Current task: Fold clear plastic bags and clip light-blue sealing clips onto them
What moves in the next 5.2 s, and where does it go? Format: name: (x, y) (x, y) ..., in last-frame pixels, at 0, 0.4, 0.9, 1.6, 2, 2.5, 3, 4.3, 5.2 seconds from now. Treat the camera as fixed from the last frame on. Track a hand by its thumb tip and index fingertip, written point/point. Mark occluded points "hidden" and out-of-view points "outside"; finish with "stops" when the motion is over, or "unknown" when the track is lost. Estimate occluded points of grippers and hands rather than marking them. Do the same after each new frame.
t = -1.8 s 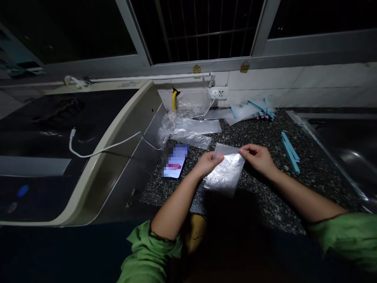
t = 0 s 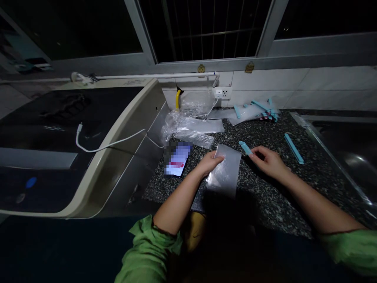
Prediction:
folded clear plastic bag: (224, 171) (226, 174) (215, 163) (226, 178) (228, 181) (224, 173) (227, 175) (228, 175) (230, 177)
light-blue sealing clip: (249, 153) (240, 156) (242, 154) (235, 159) (233, 160) (233, 155) stops
left hand: (227, 158)/(225, 158) (227, 159)/(226, 160) (212, 151)/(212, 151) (233, 163)/(230, 163) (236, 161)/(231, 165) (226, 150)/(222, 156) (231, 157)/(226, 158) (220, 147)/(221, 154) (223, 147)/(222, 159)
right hand: (249, 154)/(248, 155) (244, 159)/(241, 159) (246, 157)/(243, 157) (240, 161)/(234, 161) (238, 163)/(233, 163) (259, 148)/(250, 151) (240, 163)/(238, 160) (242, 162)/(238, 159) (244, 161)/(238, 157)

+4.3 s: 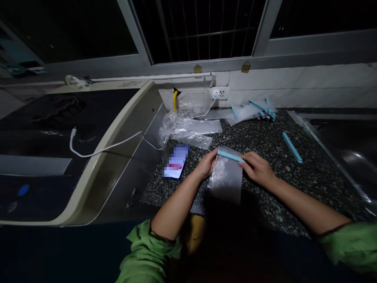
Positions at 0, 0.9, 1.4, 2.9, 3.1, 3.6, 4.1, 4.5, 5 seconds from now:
right hand: (240, 163)/(237, 159) (243, 162)/(236, 158) (244, 162)/(238, 157) (243, 160)/(237, 156) (243, 159)/(237, 156) (243, 159)/(237, 155) (244, 158)/(238, 153) stops

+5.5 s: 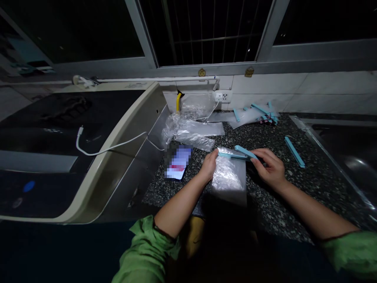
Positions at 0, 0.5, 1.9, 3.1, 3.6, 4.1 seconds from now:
folded clear plastic bag: (229, 177) (229, 176) (227, 173) (226, 172) (225, 172) (222, 170)
light-blue sealing clip: (242, 154) (244, 154) (253, 155) (258, 154) (258, 153) (254, 152)
left hand: (218, 148)/(221, 156) (217, 148)/(220, 155) (214, 147)/(219, 152) (212, 145)/(216, 151) (210, 146)/(215, 151) (207, 144)/(212, 151)
right hand: (252, 159)/(247, 154) (253, 158)/(249, 154) (263, 154)/(260, 151) (269, 152)/(267, 147) (270, 151)/(269, 146) (267, 150)/(265, 146)

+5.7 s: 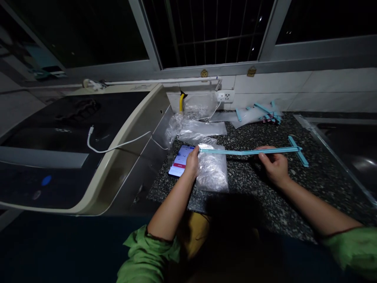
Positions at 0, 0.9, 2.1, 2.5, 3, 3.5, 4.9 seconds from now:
folded clear plastic bag: hidden (216, 171) (218, 169) (223, 173) stops
light-blue sealing clip: (247, 153) (249, 159) (252, 159) (263, 154) (253, 160) (251, 162) (246, 162)
right hand: (257, 152)/(256, 151) (247, 160)/(248, 155) (246, 159)/(247, 158) (255, 153)/(256, 152) (247, 159)/(248, 158) (245, 162)/(246, 161) (243, 162)/(243, 161)

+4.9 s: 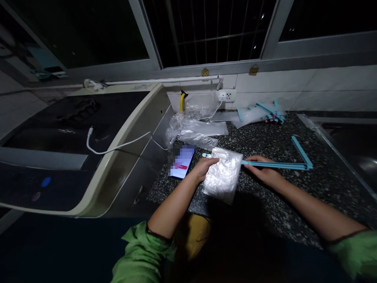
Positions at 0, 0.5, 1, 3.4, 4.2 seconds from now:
light-blue sealing clip: (247, 163) (245, 161) (245, 162) (234, 159) (229, 160)

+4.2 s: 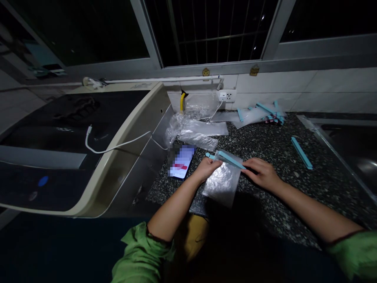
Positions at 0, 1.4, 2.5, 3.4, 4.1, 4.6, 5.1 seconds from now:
folded clear plastic bag: (223, 178) (224, 180) (222, 181) (226, 181) (228, 186) (227, 180) (234, 172)
light-blue sealing clip: (229, 160) (226, 160) (227, 163) (232, 164) (232, 166) (235, 162) (240, 157)
left hand: (224, 162)/(218, 168) (227, 163)/(218, 170) (222, 157)/(218, 163) (221, 156)/(221, 159) (227, 160)/(219, 164) (231, 164)/(225, 168) (232, 166)/(224, 172)
right hand: (242, 169)/(239, 166) (240, 170)/(234, 165) (241, 170)/(238, 161) (237, 172)/(238, 172) (236, 173)/(238, 174) (238, 169)/(238, 168) (243, 162)/(244, 161)

